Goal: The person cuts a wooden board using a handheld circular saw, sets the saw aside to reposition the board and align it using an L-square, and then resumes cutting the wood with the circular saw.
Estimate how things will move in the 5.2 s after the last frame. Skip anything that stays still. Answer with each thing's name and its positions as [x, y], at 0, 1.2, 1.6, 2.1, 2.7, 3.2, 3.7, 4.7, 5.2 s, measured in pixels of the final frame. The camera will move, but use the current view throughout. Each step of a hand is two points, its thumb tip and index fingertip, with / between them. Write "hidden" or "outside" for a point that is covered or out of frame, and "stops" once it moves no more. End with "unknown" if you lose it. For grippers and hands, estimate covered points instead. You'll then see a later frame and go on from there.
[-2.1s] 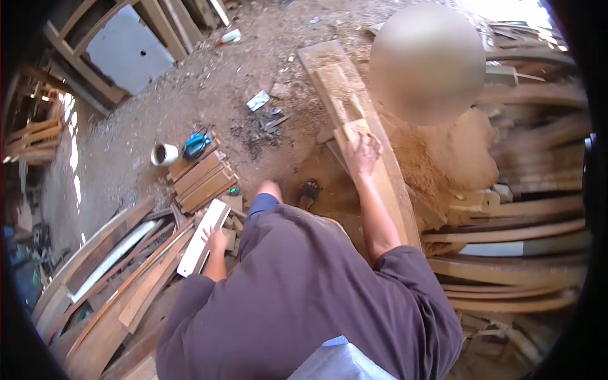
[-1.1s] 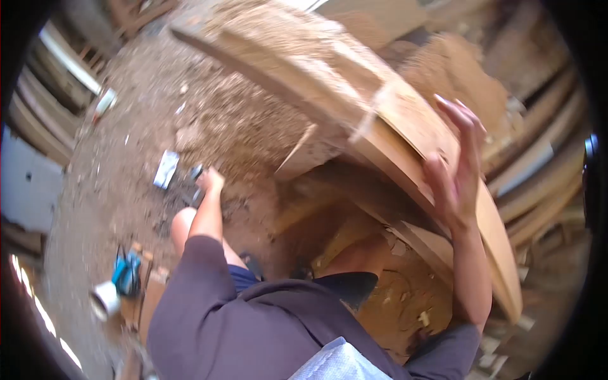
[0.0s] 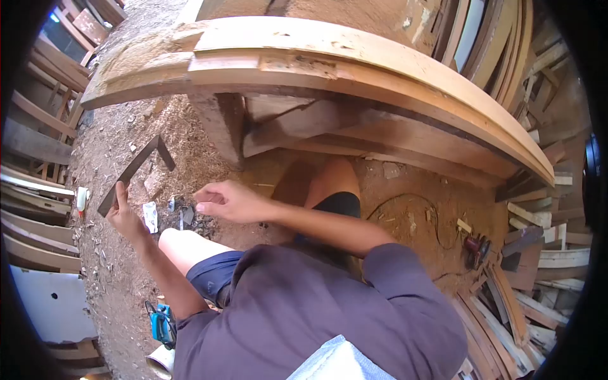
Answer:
metal L-square: [136, 165] [370, 48] [361, 49] [362, 55] hidden hidden hidden hidden hidden
left hand: [120, 183]/[125, 183] [360, 34]/[363, 22] [347, 34]/[352, 23] [354, 34]/[355, 26] [370, 29]/[364, 17] [365, 26]/[355, 14] [364, 32]/[357, 20] [359, 34]/[352, 26] [372, 40]/[366, 27]
right hand: [199, 210]/[197, 197] outside outside [386, 6]/[384, 4] [394, 14]/[390, 9] [392, 15]/[389, 8] [390, 18]/[388, 9] [392, 12]/[389, 1] [389, 12]/[386, 0]

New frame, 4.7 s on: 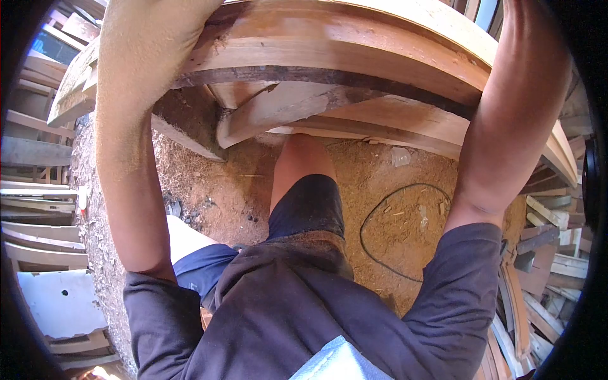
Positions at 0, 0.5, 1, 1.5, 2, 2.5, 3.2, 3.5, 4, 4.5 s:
metal L-square: hidden hidden hidden outside outside outside [140, 232] [146, 227] [157, 220] [167, 213]
left hand: outside outside outside outside outside [75, 36]/[86, 20] [174, 202]/[171, 196] [222, 214]/[218, 207] [209, 230]/[204, 220] [116, 253]/[118, 252]

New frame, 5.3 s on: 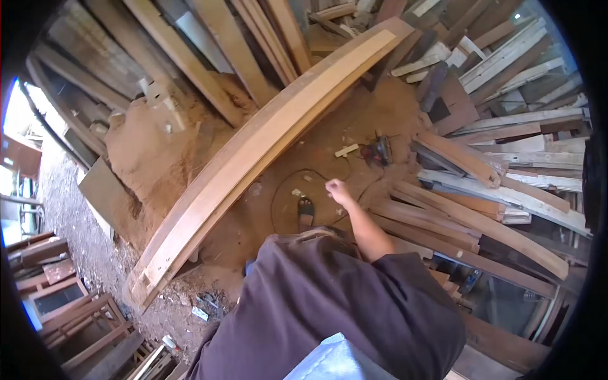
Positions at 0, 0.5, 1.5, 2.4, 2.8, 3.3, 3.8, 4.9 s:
long pale wooden board with knots: [252, 152] [261, 156] [295, 155] [286, 81] [330, 30] outside outside [167, 40]
left hand: [242, 297]/[239, 299] [210, 225]/[208, 226] [204, 201]/[211, 214] [196, 94]/[209, 95] [260, 57]/[275, 50] [246, 67]/[258, 73] [267, 122]/[243, 128] [262, 133]/[238, 134]
right hand: [325, 185]/[325, 185] [303, 123]/[305, 120] [331, 62]/[350, 76] outside unknown

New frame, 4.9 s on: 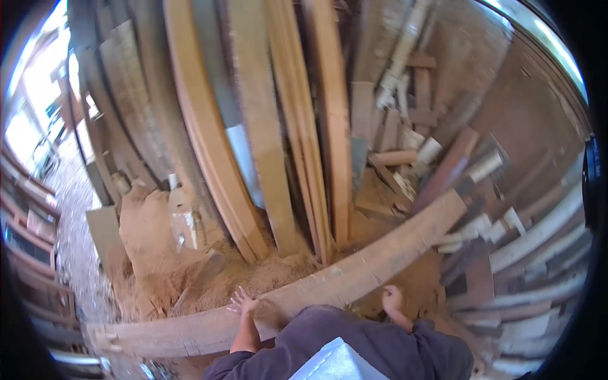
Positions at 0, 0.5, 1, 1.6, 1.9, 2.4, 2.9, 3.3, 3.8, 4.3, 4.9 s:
long wooden board with a drilled hole: [333, 114] [333, 114] [333, 114] [333, 114] [358, 77] [369, 80] [411, 79] [441, 120] [445, 166] [405, 187] [300, 295]
left hand: [262, 300]/[240, 287] [250, 295]/[240, 285] [293, 283]/[279, 277] [339, 262]/[309, 253] unknown
right hand: [386, 290]/[386, 288] [370, 347]/[369, 349] [395, 257]/[395, 253] [321, 122]/[324, 113] [327, 92]/[343, 74] [341, 104]/[358, 87] [377, 115]/[400, 98] [446, 136]/[459, 126] [502, 127]/[488, 116] [501, 127]/[483, 117] [430, 220]/[416, 221]

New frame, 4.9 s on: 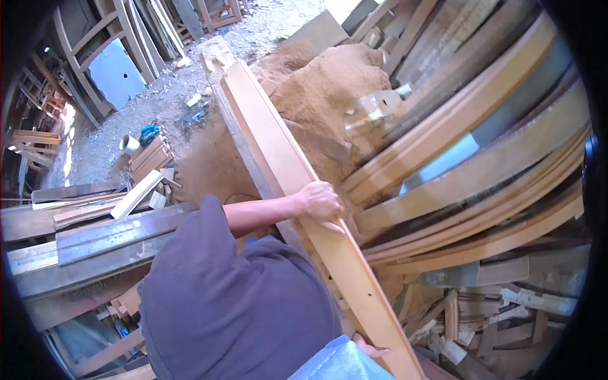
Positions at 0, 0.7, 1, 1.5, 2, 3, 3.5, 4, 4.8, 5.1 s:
long wooden board with a drilled hole: [318, 223] [292, 196] [289, 197] [278, 191] [293, 213] [339, 292] stops
left hand: [340, 233]/[327, 211] [293, 182]/[306, 160] [276, 213]/[301, 201] [268, 181]/[282, 187] [244, 169]/[275, 157] [289, 276]/[322, 289] [304, 271]/[324, 285] [292, 297]/[315, 299] [348, 314]/[369, 315] [350, 311]/[368, 311]
right hand: [392, 350]/[389, 336] [319, 289]/[353, 296] [312, 284]/[337, 266] [314, 265]/[325, 253] [290, 241]/[304, 220] [179, 252]/[176, 259] [199, 249]/[201, 253] [265, 323]/[268, 323] [276, 296]/[280, 302] [284, 291]/[286, 299]

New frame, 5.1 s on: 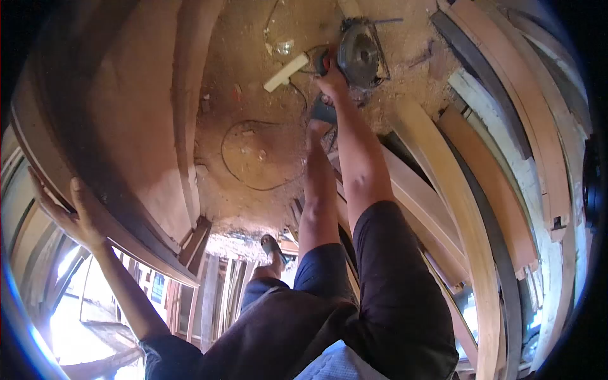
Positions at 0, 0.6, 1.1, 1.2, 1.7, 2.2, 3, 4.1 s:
red circular saw: [350, 57] [390, 144] [499, 301] [526, 321] hidden hidden hidden hidden
left hand: [73, 174]/[32, 168] [83, 222]/[31, 226] [105, 267]/[44, 267] [76, 235]/[23, 230] unknown
right hand: [312, 73]/[332, 51] [399, 171]/[402, 167] outside unknown

